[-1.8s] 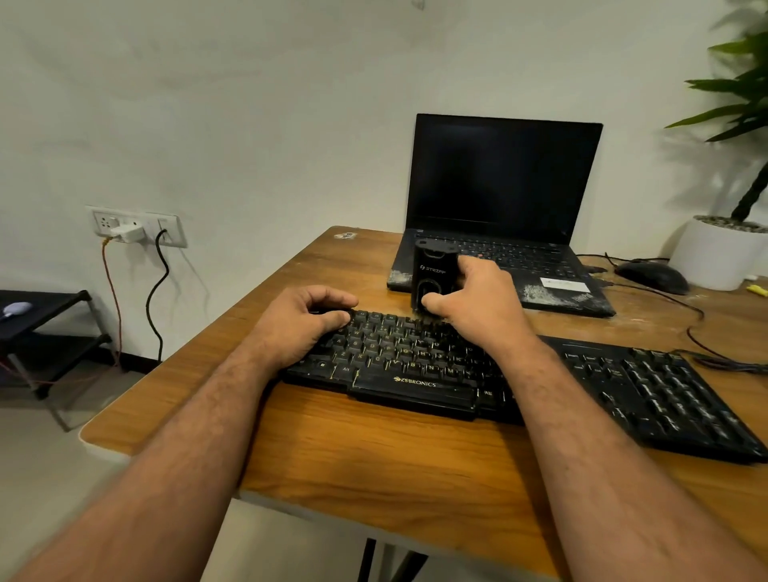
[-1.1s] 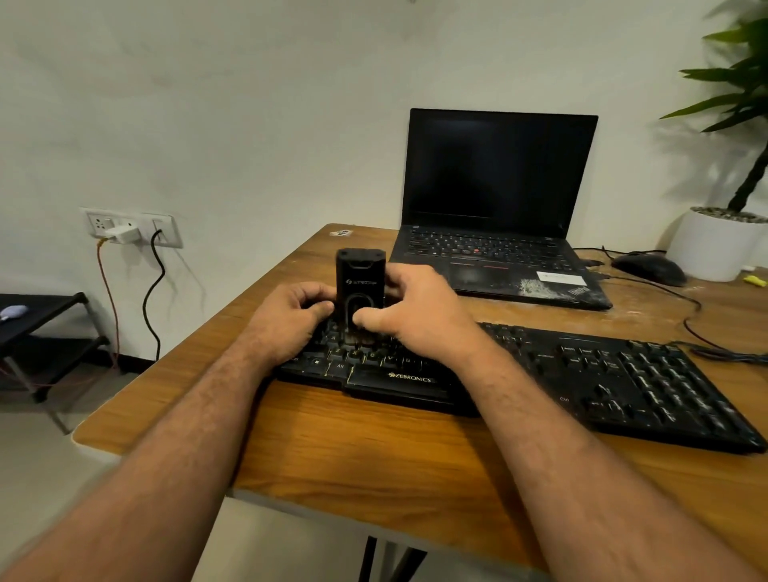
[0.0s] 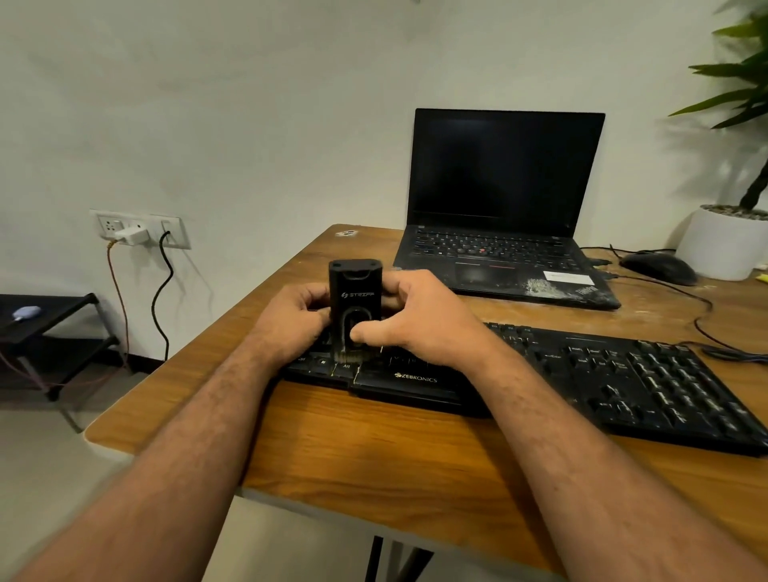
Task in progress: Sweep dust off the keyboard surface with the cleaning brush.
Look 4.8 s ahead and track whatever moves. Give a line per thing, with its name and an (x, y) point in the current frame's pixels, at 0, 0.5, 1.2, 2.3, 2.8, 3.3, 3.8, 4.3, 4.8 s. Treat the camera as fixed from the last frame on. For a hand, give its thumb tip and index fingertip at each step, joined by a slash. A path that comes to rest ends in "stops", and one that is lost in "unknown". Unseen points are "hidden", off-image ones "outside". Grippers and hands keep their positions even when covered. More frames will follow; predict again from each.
black keyboard cleaning brush: (355, 306) (348, 318) (409, 326) (396, 296) (382, 285) (380, 293) (394, 281) (396, 292) (378, 307)
right hand: (355, 333)/(347, 294) (351, 346)/(339, 303) (422, 355)/(397, 317) (385, 323)/(385, 278) (373, 307)/(379, 272) (373, 315)/(373, 274) (384, 301)/(388, 270) (386, 315)/(388, 282) (374, 332)/(368, 289)

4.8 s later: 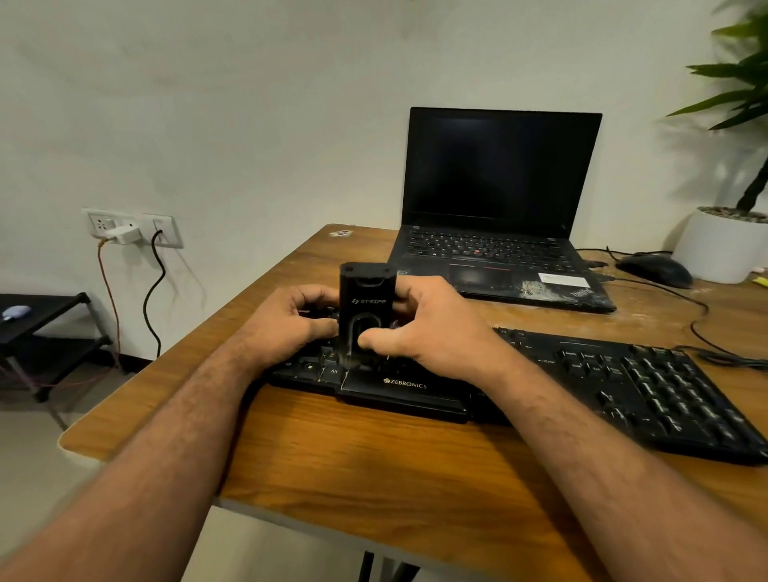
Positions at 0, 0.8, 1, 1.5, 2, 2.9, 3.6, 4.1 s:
black keyboard cleaning brush: (366, 310) (384, 288) (375, 301) (377, 299) (363, 305) (365, 311) (391, 286) (407, 280)
right hand: (361, 336)/(356, 292) (374, 311)/(379, 274) (366, 324)/(367, 285) (369, 323)/(372, 284) (354, 327)/(353, 287) (362, 335)/(358, 291) (382, 309)/(386, 273) (396, 300)/(401, 268)

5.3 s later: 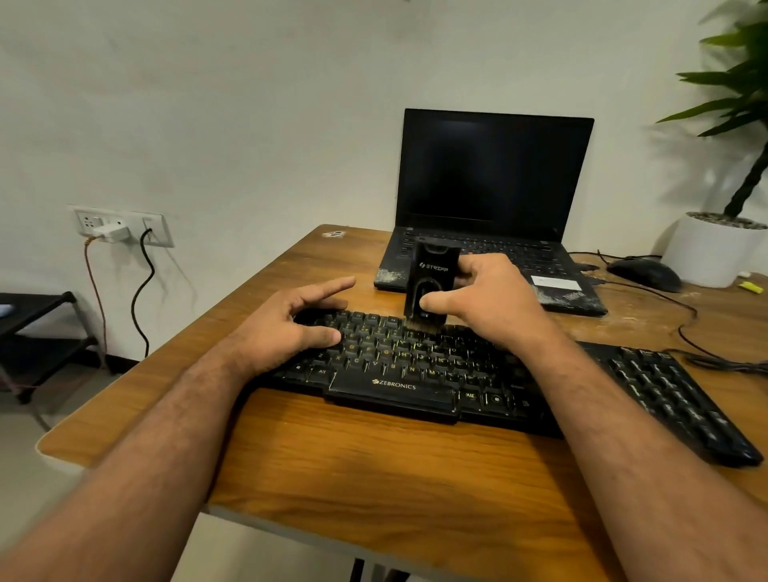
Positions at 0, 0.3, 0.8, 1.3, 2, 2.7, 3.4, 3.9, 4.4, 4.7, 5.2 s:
black keyboard cleaning brush: (432, 282) (439, 283) (365, 304) (372, 298) (400, 291) (388, 310) (418, 292) (397, 310) (409, 306) (411, 301) (413, 309)
left hand: (340, 334)/(356, 272) (340, 336)/(361, 293) (335, 332)/(354, 307) (326, 330)/(353, 311) (333, 331)/(355, 310) (331, 331)/(354, 307) (330, 333)/(340, 296) (336, 335)/(352, 303) (339, 333)/(352, 306) (341, 330)/(354, 312) (368, 346)/(371, 305)
right hand: (424, 300)/(428, 276) (429, 301)/(435, 276) (358, 328)/(355, 291) (364, 318)/(366, 276) (389, 316)/(390, 278) (383, 335)/(380, 295) (404, 315)/(404, 276) (391, 338)/(385, 299) (406, 336)/(399, 296) (404, 326)/(401, 288) (408, 335)/(399, 286)

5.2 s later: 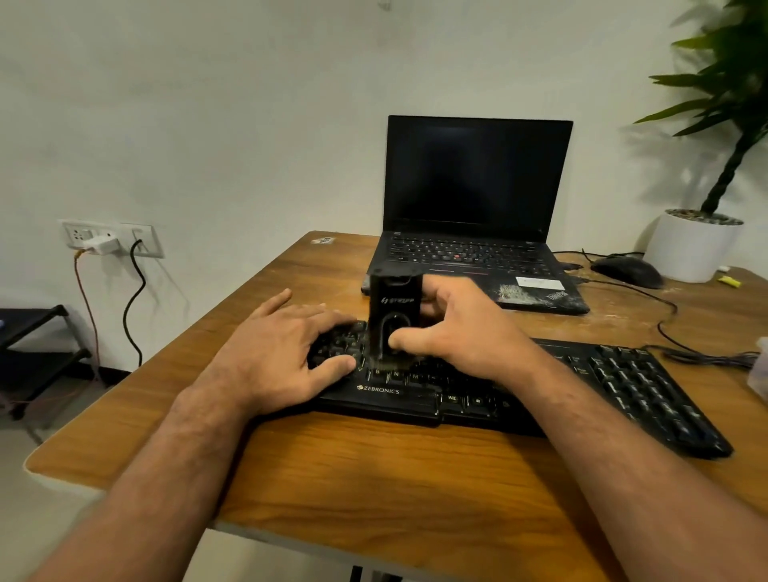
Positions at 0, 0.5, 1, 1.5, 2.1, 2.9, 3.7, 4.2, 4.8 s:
black keyboard cleaning brush: (395, 314) (412, 313) (407, 311) (433, 328) (441, 343) (437, 296) (427, 288) (435, 287) (448, 287)
left hand: (351, 353)/(356, 311) (368, 304)/(360, 322) (350, 307)/(352, 311) (351, 308)/(352, 310) (350, 310)/(352, 310) (362, 310)/(370, 309) (365, 305)/(378, 301) (368, 309)/(374, 296) (369, 300)/(376, 283)
right hand: (390, 340)/(381, 292) (404, 339)/(400, 297) (395, 338)/(390, 289) (437, 358)/(418, 315) (452, 372)/(423, 334) (422, 319)/(424, 279) (414, 307)/(420, 271) (425, 304)/(428, 271) (437, 308)/(442, 277)

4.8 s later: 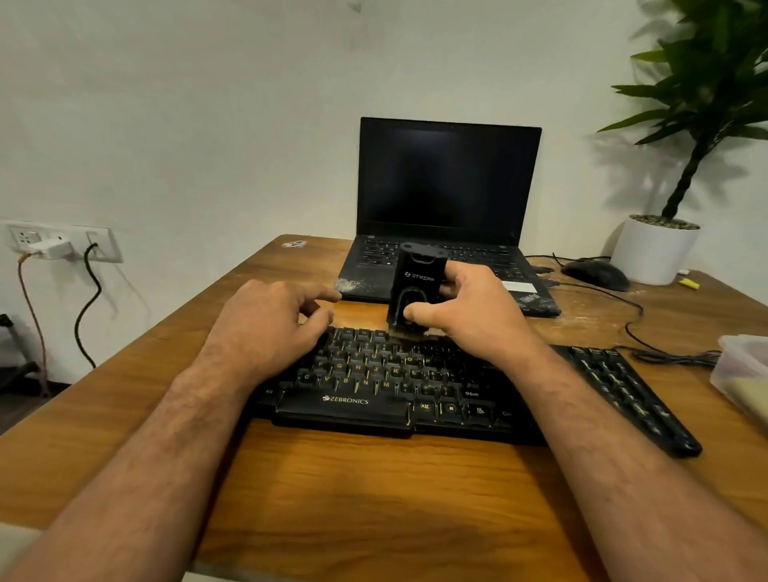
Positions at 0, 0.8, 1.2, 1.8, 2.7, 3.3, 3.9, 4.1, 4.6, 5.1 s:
black keyboard cleaning brush: (418, 288) (437, 295) (462, 292) (403, 298) (369, 316) (380, 310) (404, 306) (398, 328) (422, 315) (424, 323)
left hand: (336, 302)/(343, 285) (319, 317)/(344, 313) (320, 316)/(345, 313) (320, 316)/(344, 312) (317, 316)/(344, 315) (317, 320)/(344, 318) (318, 317)/(344, 317) (318, 319)/(344, 319) (318, 318)/(342, 321) (324, 314)/(348, 313)
right hand: (407, 311)/(412, 278) (431, 316)/(433, 284) (449, 310)/(455, 281) (391, 321)/(393, 280) (362, 342)/(359, 303) (370, 336)/(368, 298) (388, 337)/(389, 284) (391, 355)/(381, 305) (410, 342)/(409, 291) (416, 348)/(406, 304)

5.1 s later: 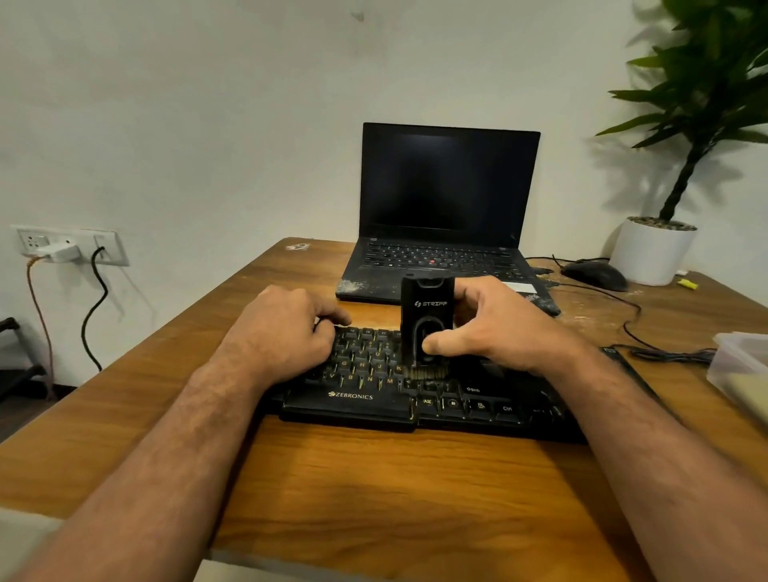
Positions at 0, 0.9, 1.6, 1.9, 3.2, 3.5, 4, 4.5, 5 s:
black keyboard cleaning brush: (427, 322) (448, 310) (439, 309) (471, 311) (433, 330) (429, 329) (439, 331) (448, 331) (449, 307)
left hand: (330, 314)/(353, 313) (387, 318)/(360, 326) (384, 322)/(383, 318) (386, 325)/(384, 321) (386, 326)/(385, 322) (385, 324)/(384, 321) (379, 320)/(379, 315) (380, 318)/(380, 314) (377, 305)/(377, 306)
right hand: (420, 346)/(410, 303) (436, 334)/(434, 290) (429, 330)/(432, 288) (460, 333)/(461, 294) (426, 356)/(421, 313) (420, 352)/(415, 309) (432, 353)/(429, 311) (443, 357)/(436, 316) (435, 327)/(437, 288)

